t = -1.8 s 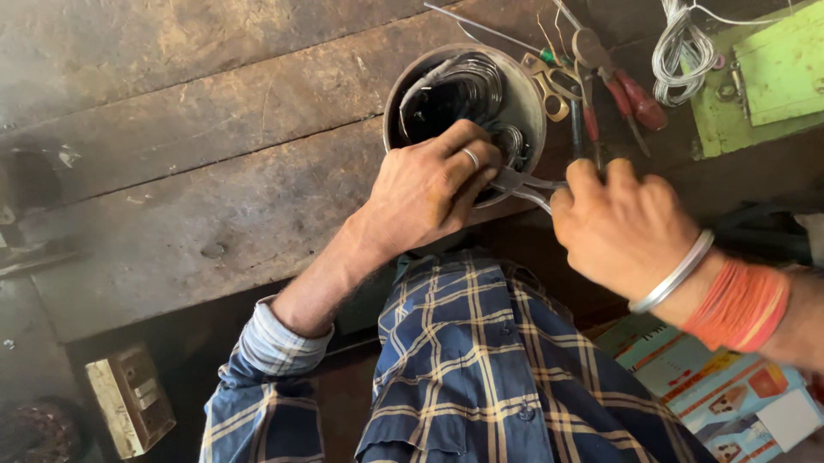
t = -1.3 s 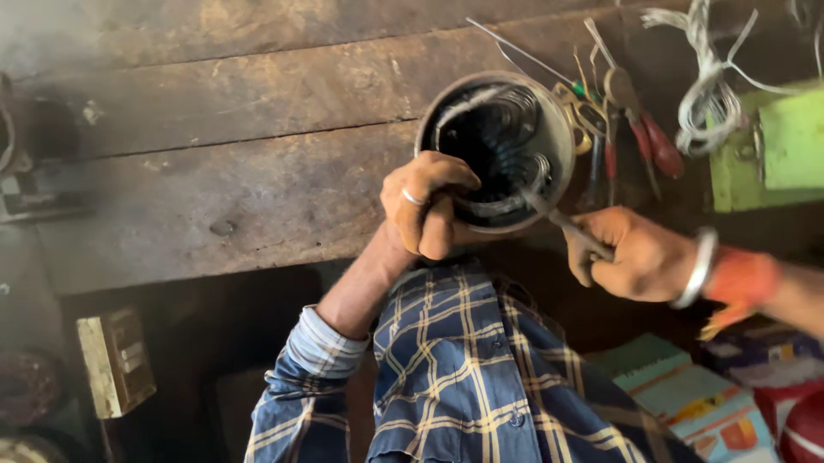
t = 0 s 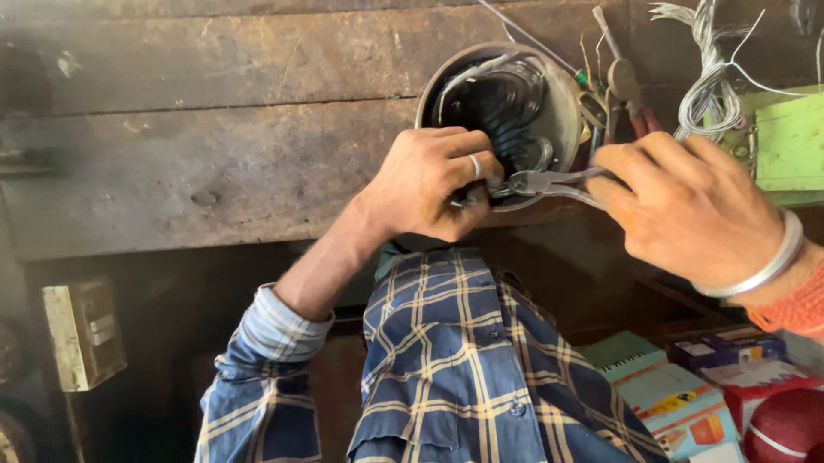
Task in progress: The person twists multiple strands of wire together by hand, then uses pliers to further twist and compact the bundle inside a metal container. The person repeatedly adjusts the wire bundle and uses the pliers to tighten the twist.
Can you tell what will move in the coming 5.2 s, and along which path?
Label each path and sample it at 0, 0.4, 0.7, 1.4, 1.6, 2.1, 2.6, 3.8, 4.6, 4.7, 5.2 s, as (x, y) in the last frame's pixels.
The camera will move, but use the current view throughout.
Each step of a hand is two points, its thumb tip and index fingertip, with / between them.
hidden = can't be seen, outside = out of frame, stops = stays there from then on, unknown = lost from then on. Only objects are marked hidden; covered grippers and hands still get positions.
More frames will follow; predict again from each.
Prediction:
round metal motor housing with wire coils: (497, 129) (489, 128) (483, 132) (483, 133) (492, 126) (488, 128) (478, 125) (488, 144) (487, 121) (483, 128) (489, 108)
small bare steel cutting pliers: (564, 184) (763, 199) (611, 203) (559, 227) (578, 231) (560, 207) (548, 218) (560, 227) (540, 215) stops
left hand: (473, 194)/(488, 185) (489, 202)/(499, 179) (508, 192)/(507, 177) (508, 190)/(504, 165) (501, 191)/(505, 174) (495, 183)/(485, 170) (484, 185)/(494, 163) (501, 183)/(496, 177) (482, 191)/(509, 169) (478, 193)/(506, 171) (477, 174)/(512, 153)
right hand: (629, 200)/(609, 185) (776, 253)/(737, 232) (660, 259)/(600, 219) (576, 296)/(533, 242) (590, 273)/(583, 255) (628, 258)/(611, 215) (604, 283)/(613, 269) (618, 281)/(609, 232) (585, 269)/(602, 265) (588, 261)/(602, 250) (575, 270)/(589, 264)

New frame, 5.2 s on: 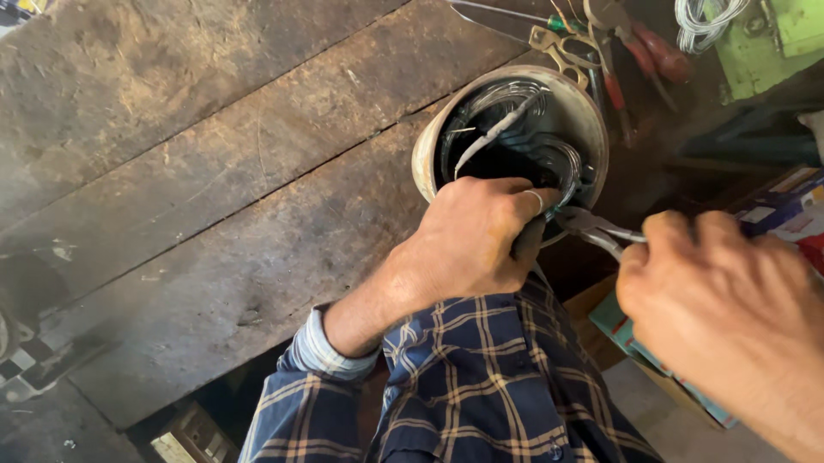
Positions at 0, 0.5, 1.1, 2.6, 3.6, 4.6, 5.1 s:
round metal motor housing with wire coils: (512, 156) (520, 197) (554, 185) (527, 196) (530, 199) (519, 192) (516, 197)
small bare steel cutting pliers: (603, 231) (622, 249) (576, 173) (568, 164) stops
large cable cutter with red-sleeved handles: (622, 54) (622, 54) (622, 54) hidden (613, 53) (658, 6) (626, 77)
left hand: (529, 233)/(557, 198) (552, 266)/(566, 219) (565, 229)/(556, 183) (508, 202)/(477, 160) (541, 194)/(502, 182) (517, 170)/(496, 171) (474, 189)/(495, 158)
right hand: (661, 282)/(674, 270) (651, 258)/(626, 248) (568, 184)/(573, 166) (563, 192)/(528, 102) (609, 128)/(639, 107) outside outside

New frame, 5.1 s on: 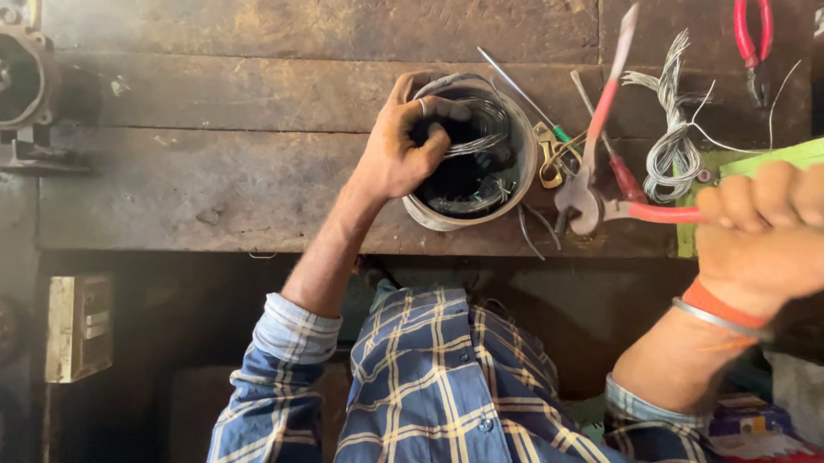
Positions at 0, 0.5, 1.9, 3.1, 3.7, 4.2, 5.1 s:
large cable cutter with red-sleeved handles: (601, 180) (513, 148) (523, 235) (509, 221) (506, 232) (476, 224) (492, 233)
left hand: (438, 133)/(462, 115) (433, 144)/(461, 120) (546, 220)/(513, 129) (511, 212)/(521, 208) (435, 164)/(439, 132) (446, 148)/(418, 157) (444, 148)/(419, 163)
right hand: outside/(801, 241) outside/(681, 270) (485, 301)/(506, 222) (556, 310)/(534, 299) (541, 269)/(495, 250) (487, 300)/(473, 297) (520, 340)/(485, 281)

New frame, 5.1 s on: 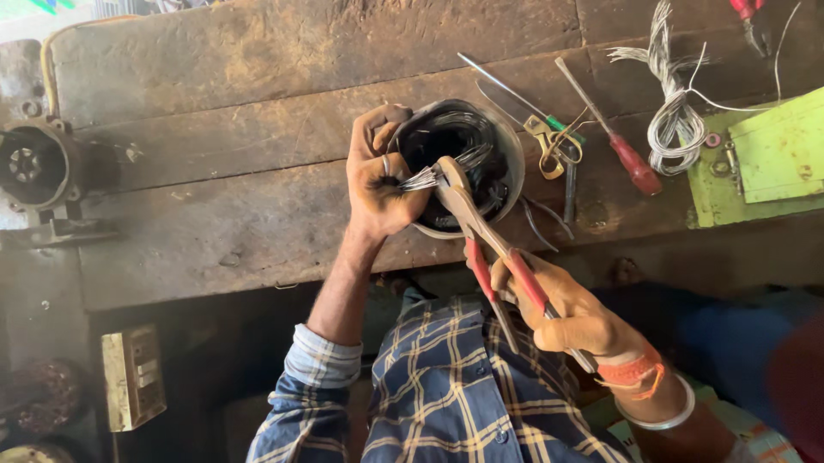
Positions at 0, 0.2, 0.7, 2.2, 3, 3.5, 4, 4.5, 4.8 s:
round metal motor housing with wire coils: (456, 168) (452, 169) (452, 170) (446, 175) (469, 176) (462, 184) (463, 187) (461, 174) (468, 193)
large cable cutter with red-sleeved handles: (489, 244) (485, 242) (486, 239) (598, 186) stops
left hand: (433, 163)/(411, 182) (433, 165)/(411, 182) (428, 168)/(406, 180) (339, 171)/(338, 183) (462, 238)/(425, 92) (464, 198)/(471, 106) (459, 241)/(458, 85) (461, 208)/(467, 89) (460, 187)/(447, 79)
right hand: (538, 342)/(495, 288) (541, 338)/(491, 283) (501, 334)/(469, 274) (436, 151)/(470, 55) (493, 229)/(477, 86) (478, 195)/(460, 92) (487, 238)/(459, 104) (469, 199)/(449, 97) (464, 180)/(457, 112)

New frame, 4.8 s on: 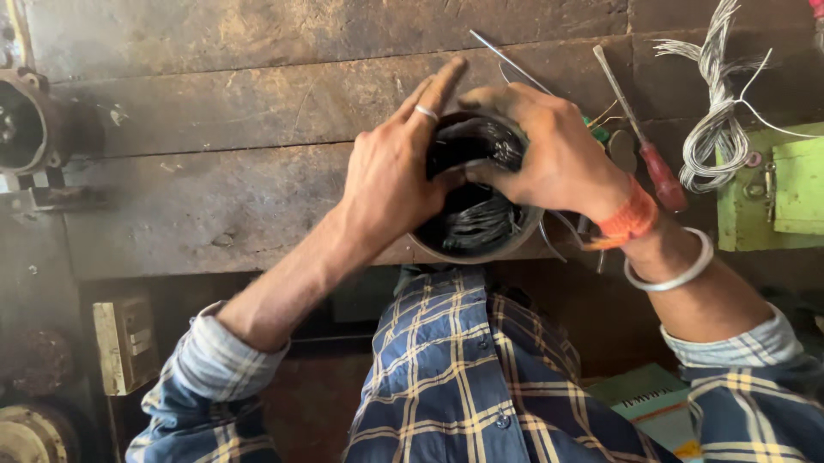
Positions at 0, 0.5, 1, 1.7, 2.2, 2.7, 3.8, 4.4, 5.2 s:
round metal motor housing with wire coils: (471, 188) (476, 172) (470, 185) (475, 184) (471, 234) (471, 234) (471, 234) (471, 234) (473, 167)
large cable cutter with red-sleeved handles: (618, 183) (618, 183) (626, 201) (659, 160) (596, 271) (481, 441) hidden hidden (514, 282)
left hand: (463, 179)/(456, 58) (464, 208)/(437, 64) (492, 276)/(495, 227) (496, 250)/(487, 215) (419, 214)/(410, 169) (516, 231)/(501, 93) (560, 216)/(484, 125) (540, 250)/(523, 184) (450, 161)/(433, 83)
right hand: (468, 173)/(465, 96) (608, 217)/(629, 210) (608, 256)/(623, 246) (818, 175)/(724, 186) outside/(679, 339) (561, 348)/(526, 305) outside/(548, 100) (599, 328)/(559, 291) (524, 291)/(487, 295)

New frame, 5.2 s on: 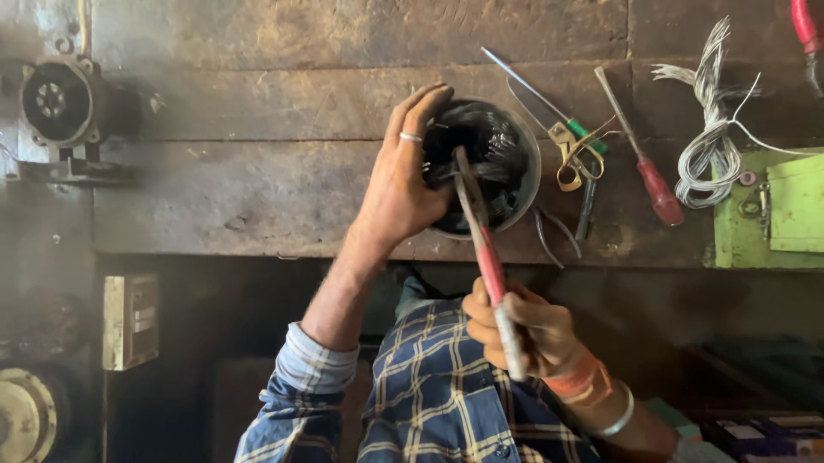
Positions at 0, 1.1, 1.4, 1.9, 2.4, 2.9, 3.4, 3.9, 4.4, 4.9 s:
round metal motor housing with wire coils: (471, 168) (466, 174) (477, 182) (477, 182) (474, 177) (474, 187) (470, 185) (468, 180) stops
large cable cutter with red-sleeved handles: (483, 244) (625, 223) (553, 186) (553, 186) (553, 186) (553, 186) (617, 207) (637, 213) (693, 238) (653, 206)
left hand: (453, 167)/(440, 90) (439, 184)/(435, 131) (428, 182)/(401, 172) (420, 188)/(376, 169) (456, 232)/(428, 80) (450, 194)/(434, 80) (465, 225)/(433, 93) (471, 226)/(443, 90) (467, 191)/(441, 111) (470, 193)/(429, 117)
right hand: (515, 297)/(479, 298) (615, 259)/(649, 251) (588, 227)/(624, 213) (495, 163)/(541, 74) (478, 232)/(492, 93) (472, 197)/(470, 109) (584, 175)/(578, 123) (629, 282)/(655, 271) (744, 259)/(761, 268) outside/(803, 276)

